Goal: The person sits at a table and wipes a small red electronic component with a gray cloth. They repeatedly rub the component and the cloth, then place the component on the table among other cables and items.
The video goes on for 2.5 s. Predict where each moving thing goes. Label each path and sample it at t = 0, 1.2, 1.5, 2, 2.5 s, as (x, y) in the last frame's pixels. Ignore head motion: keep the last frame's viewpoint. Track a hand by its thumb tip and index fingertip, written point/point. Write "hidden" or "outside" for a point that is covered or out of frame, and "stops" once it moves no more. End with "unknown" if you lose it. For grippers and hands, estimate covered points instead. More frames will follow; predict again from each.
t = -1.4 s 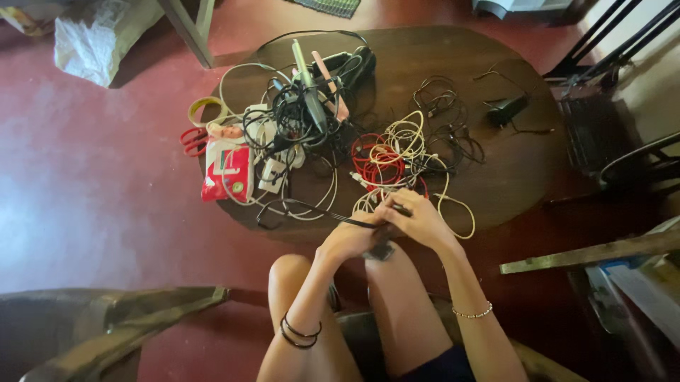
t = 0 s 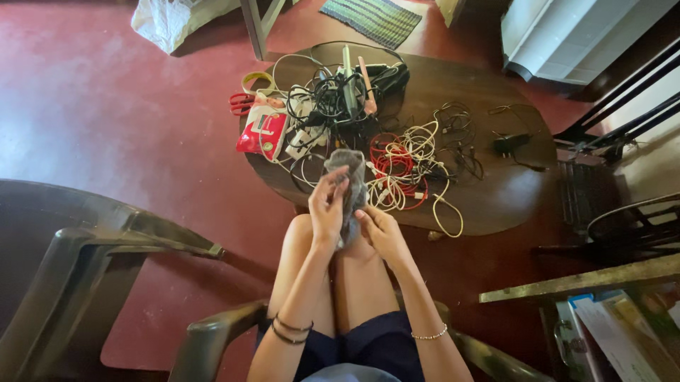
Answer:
gray cloth: (348, 189) (344, 212) (360, 218) (370, 222) (311, 219)
black cable: (303, 202) (369, 223) (326, 209) (332, 219) (370, 228)
left hand: (346, 183)/(346, 170) (344, 200)/(353, 198) (370, 221)/(377, 213) (378, 225)/(383, 216) (294, 180)/(296, 178)
right hand: (359, 212)/(354, 216) (378, 236)/(375, 233) (373, 241)/(375, 234) (377, 238)/(379, 234) (408, 237)/(402, 240)

